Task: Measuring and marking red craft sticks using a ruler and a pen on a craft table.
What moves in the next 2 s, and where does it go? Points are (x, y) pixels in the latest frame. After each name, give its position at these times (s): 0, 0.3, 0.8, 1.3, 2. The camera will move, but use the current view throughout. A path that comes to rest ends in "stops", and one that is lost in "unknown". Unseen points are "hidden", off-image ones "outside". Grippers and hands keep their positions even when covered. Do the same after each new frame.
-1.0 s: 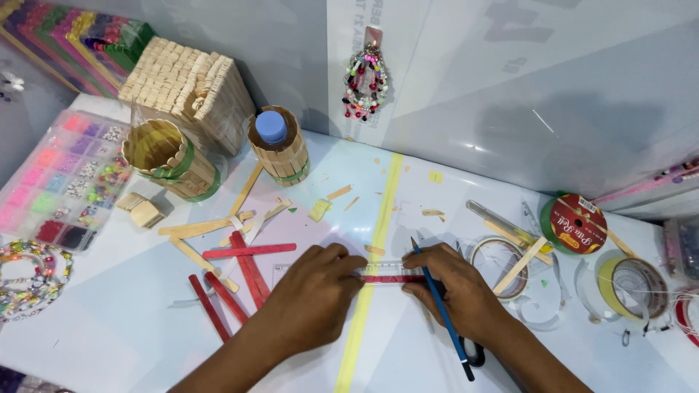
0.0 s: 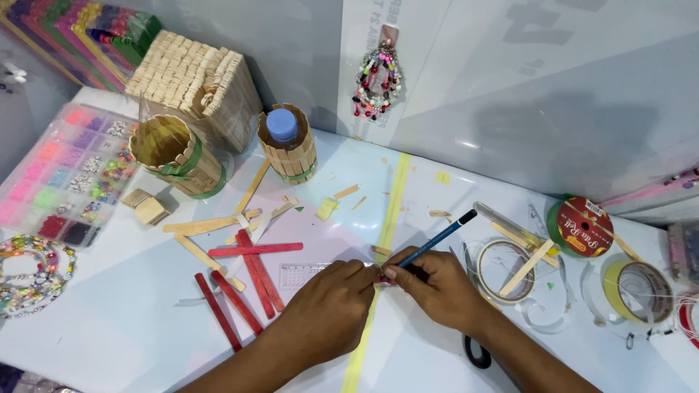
blue pencil: (433, 242) (431, 243) (423, 260) (428, 251) (415, 251)

